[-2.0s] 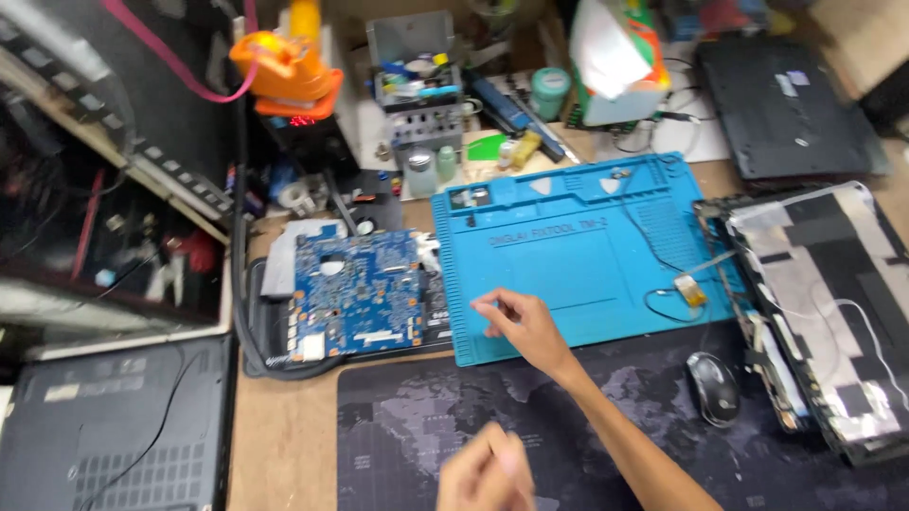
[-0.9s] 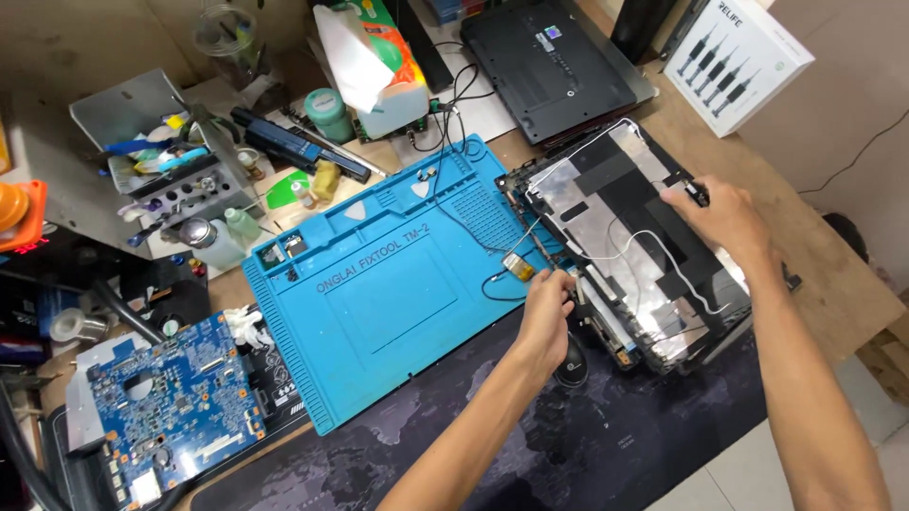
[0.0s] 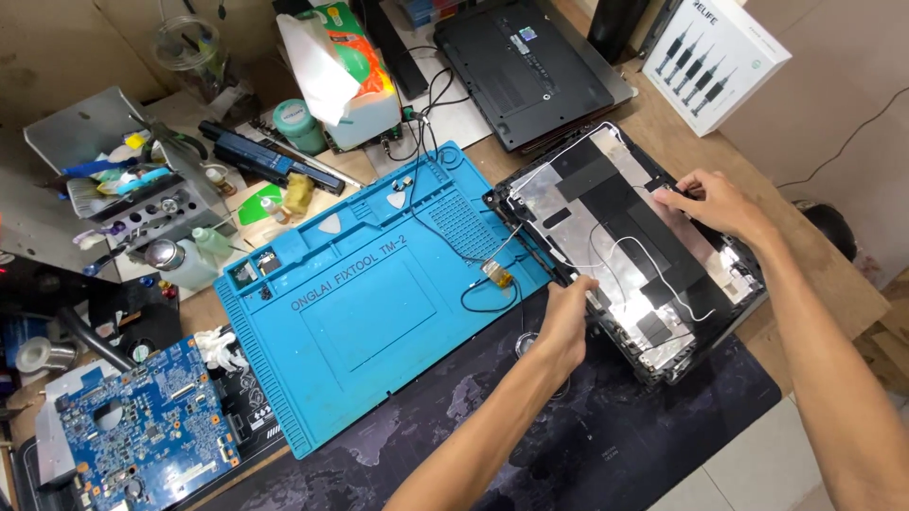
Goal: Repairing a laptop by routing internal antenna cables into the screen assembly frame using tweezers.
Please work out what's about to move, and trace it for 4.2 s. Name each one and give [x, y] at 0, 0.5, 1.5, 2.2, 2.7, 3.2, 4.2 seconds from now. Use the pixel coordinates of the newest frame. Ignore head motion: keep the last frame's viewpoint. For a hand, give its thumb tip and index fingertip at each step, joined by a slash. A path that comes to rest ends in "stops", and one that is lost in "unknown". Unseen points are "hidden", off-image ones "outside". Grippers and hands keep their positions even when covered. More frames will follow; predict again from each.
black laptop screen back cover with silver foil: [632, 253] [624, 251] [598, 256] [391, 399] [371, 391] [346, 400] [346, 400]
blue laptop motherboard: [145, 430] [145, 430] [145, 430] [145, 430] [145, 430] [145, 430] [118, 427]
white antenna cable: [633, 238] [632, 239] [630, 249] [450, 402] [400, 362] [411, 354] [411, 354]
thin black antenna cable: [592, 248] [591, 250] [586, 274] [399, 465] [386, 426] [398, 319] [398, 319]
left hand: [598, 284]/[551, 286] [572, 281]/[548, 266] [535, 330]/[537, 303] [263, 453]/[276, 441] outside/[312, 471] outside outside
right hand: [658, 193]/[675, 197] [656, 197]/[678, 188] [639, 174]/[654, 177] [353, 357]/[346, 326] [435, 388]/[456, 343] [416, 372]/[432, 318] [202, 395]/[207, 369]

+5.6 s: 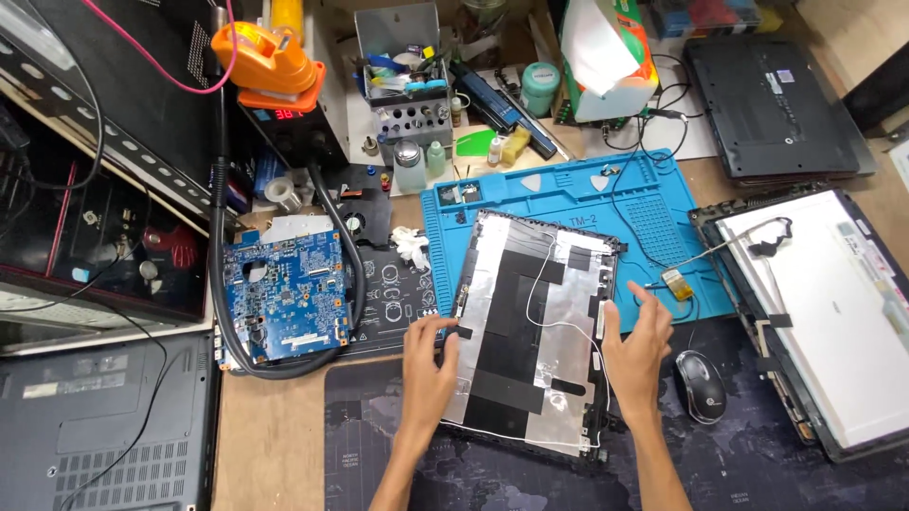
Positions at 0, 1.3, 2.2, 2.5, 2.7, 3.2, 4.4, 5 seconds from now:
black laptop screen back cover with silver foil: [528, 335] [511, 356] stops
curved metal tweezers: hidden hidden hidden [434, 118] [451, 121] [502, 246] [490, 235] [479, 241]
white antenna cable: [561, 324] [542, 343] [535, 348] [535, 349] [535, 348] [544, 342] [523, 341] [523, 342]
left hand: [450, 337]/[454, 325] [421, 282]/[425, 268] [426, 259]/[434, 245] [426, 258]/[434, 245] [425, 256]/[433, 243] [424, 259]/[432, 245] [430, 270]/[432, 261] [420, 278]/[439, 270]
right hand: [610, 306]/[626, 287] [560, 317]/[568, 295] [420, 130]/[420, 109] [407, 115]/[409, 117] [444, 121]/[440, 115] [504, 255]/[509, 230] [470, 234]/[479, 234] [460, 241]/[463, 237]

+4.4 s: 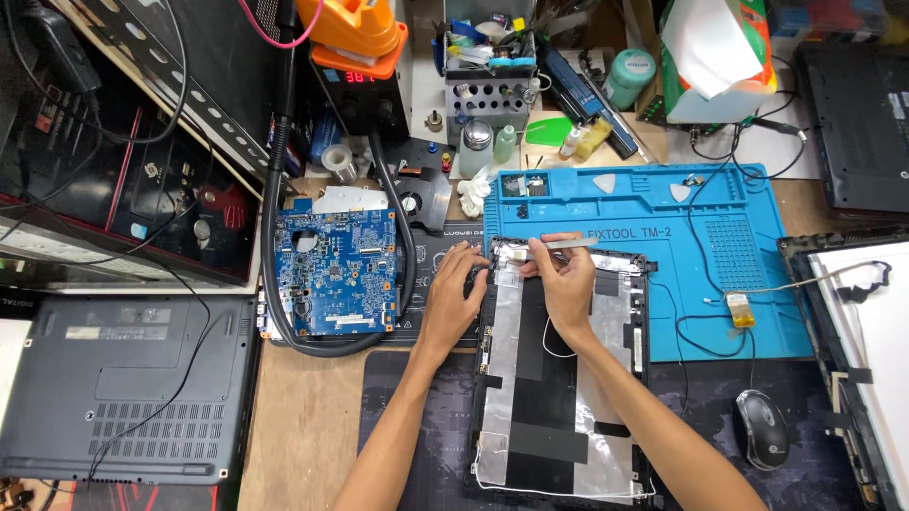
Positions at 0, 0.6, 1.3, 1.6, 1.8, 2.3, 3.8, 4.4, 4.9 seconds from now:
white antenna cable: [567, 355] [567, 356] [567, 358] [567, 358] [567, 358] [566, 356] [583, 358] stops
left hand: [486, 273]/[489, 263] [473, 279]/[494, 273] [475, 280]/[497, 270] [473, 280]/[496, 264] [474, 281]/[497, 259] [474, 281]/[499, 257] [478, 276]/[500, 247] stops

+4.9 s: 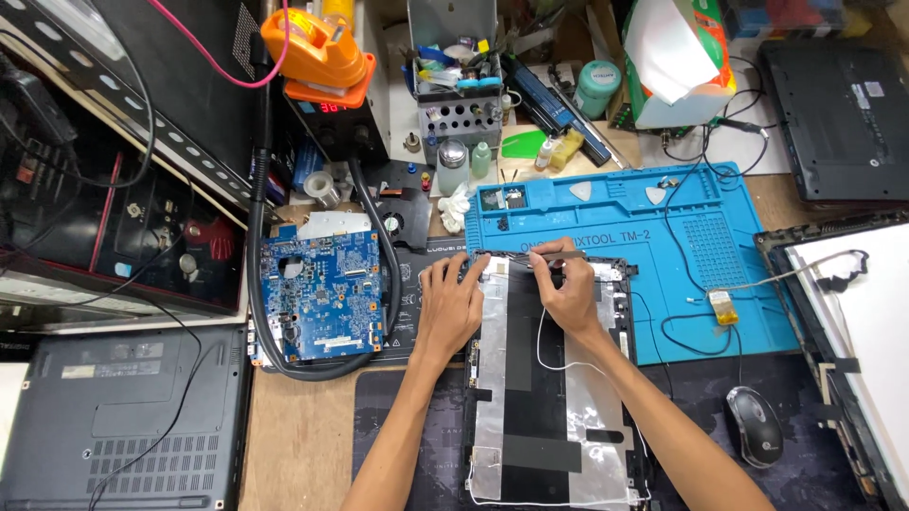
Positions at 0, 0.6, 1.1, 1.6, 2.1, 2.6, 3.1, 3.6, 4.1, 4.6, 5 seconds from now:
black laptop screen back cover with silver foil: [555, 380] [555, 384] [554, 382] [554, 383] [563, 400] [537, 331] [549, 332] [541, 314] [537, 304] [537, 312] [538, 314]
curved metal tweezers: [540, 255] [545, 254] [536, 257] [586, 265] [727, 351] [697, 333] [799, 275] [857, 222] [875, 217] [671, 263] [530, 295]
white antenna cable: [571, 365] [572, 365] [572, 365] [575, 363] [590, 383] [576, 297] [680, 293] [784, 212] [818, 192] [748, 249] [748, 249]
thin black antenna cable: [649, 319] [649, 319] [649, 319] [649, 319] [649, 319] [621, 254] [618, 233] hidden hidden hidden [434, 292]
left hand: [471, 285]/[488, 260] [472, 285]/[491, 261] [472, 286]/[490, 263] [511, 265]/[507, 244] [511, 274]/[509, 274] [415, 280]/[420, 277] [416, 320]/[417, 326] [415, 323]/[417, 331] [412, 324]/[414, 327] [412, 327]/[416, 322] [412, 328]/[418, 308]
right hand: [532, 254]/[534, 251] [535, 251]/[534, 250] [530, 254]/[529, 254] [568, 265]/[563, 261] [738, 334]/[703, 356] [655, 342]/[667, 332] [748, 263]/[750, 285] [810, 241]/[829, 254] [826, 220]/[846, 234] [628, 287]/[621, 290] [508, 317]/[502, 298]

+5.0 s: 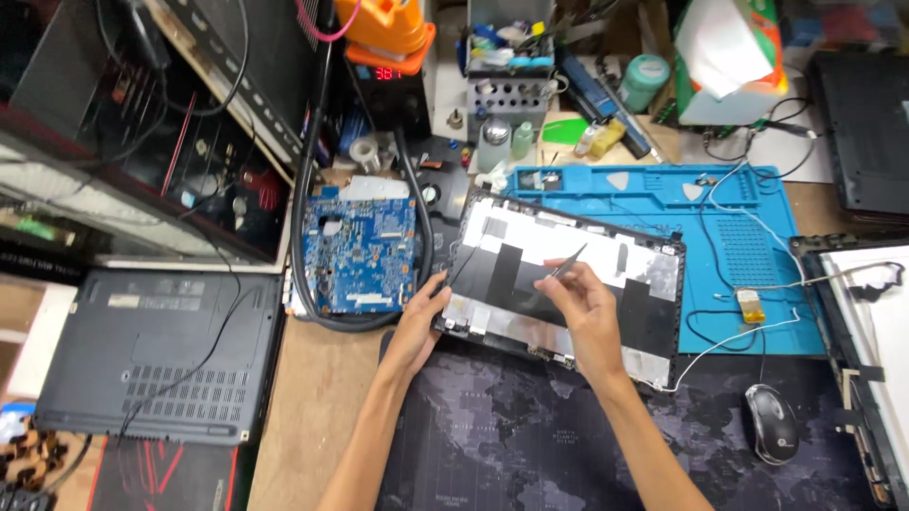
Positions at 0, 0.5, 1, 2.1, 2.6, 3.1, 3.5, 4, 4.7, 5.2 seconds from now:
black laptop screen back cover with silver foil: [565, 291] [561, 291] [563, 290] [590, 286] [601, 283] stops
curved metal tweezers: [565, 264] [509, 274] [508, 270] [553, 271] [553, 270] [544, 266] [542, 269] [541, 275] stops
thin black antenna cable: [462, 265] [464, 274] [462, 272] [486, 269] [498, 272] [488, 272] [487, 272] stops
left hand: [443, 291]/[448, 274] [437, 290]/[448, 276] [439, 294]/[451, 278] [468, 300]/[475, 280] [479, 283]/[494, 280] [481, 290]/[496, 275] [487, 295]/[494, 275] [487, 293]/[495, 277] [490, 295]/[493, 270] [480, 295]/[482, 270]
right hand: [541, 283]/[537, 265] [495, 269]/[508, 269] [494, 266]/[507, 265] [545, 267]/[551, 267] [543, 265]/[550, 267] [535, 262]/[542, 263] [532, 268]/[538, 267] [533, 272]/[541, 273] stops

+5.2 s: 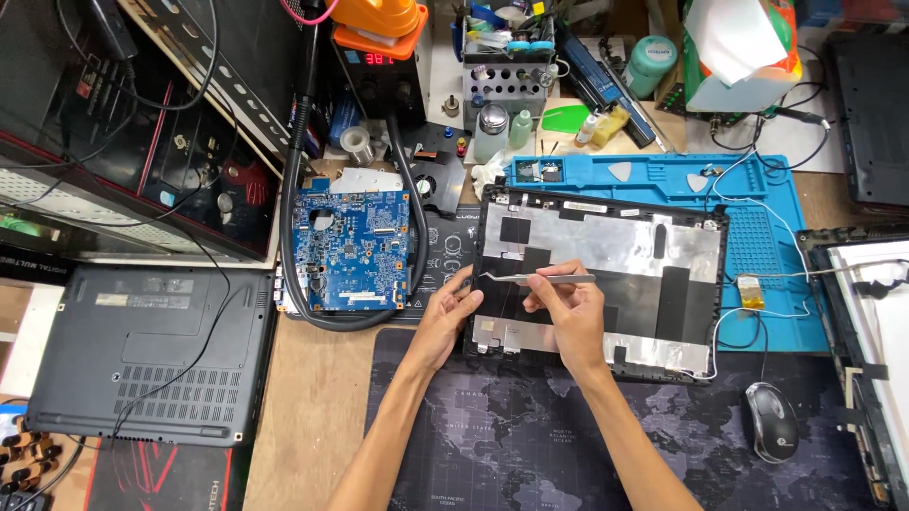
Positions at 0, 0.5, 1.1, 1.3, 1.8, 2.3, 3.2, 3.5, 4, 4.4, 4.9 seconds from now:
black laptop screen back cover with silver foil: [598, 281] [616, 281] [627, 281] [626, 283] [630, 289] [626, 295] [636, 301] [634, 305] [627, 311] [613, 321] [617, 326]
curved metal tweezers: [540, 278] [551, 292] [553, 296] [554, 296] [581, 289] [578, 279] [562, 285] [567, 284] [560, 290] [578, 281] [577, 278]
left hand: [477, 295]/[479, 268] [479, 301]/[484, 277] [487, 302]/[496, 270] [490, 304]/[501, 268] [484, 302]/[503, 285] [482, 300]/[502, 287] [493, 298]/[506, 297] [498, 298]/[510, 285] [489, 296]/[501, 299] [480, 304]/[497, 288] [483, 301]/[505, 294]
right hand: [533, 276]/[538, 274] [543, 292]/[549, 289] [548, 299]/[555, 297] [549, 299]/[555, 299] [572, 288]/[577, 286] [568, 274]/[575, 269] [554, 284]/[563, 284] [559, 281]/[567, 283] [550, 290]/[559, 290] [569, 278]/[574, 275] [564, 276]/[571, 271]

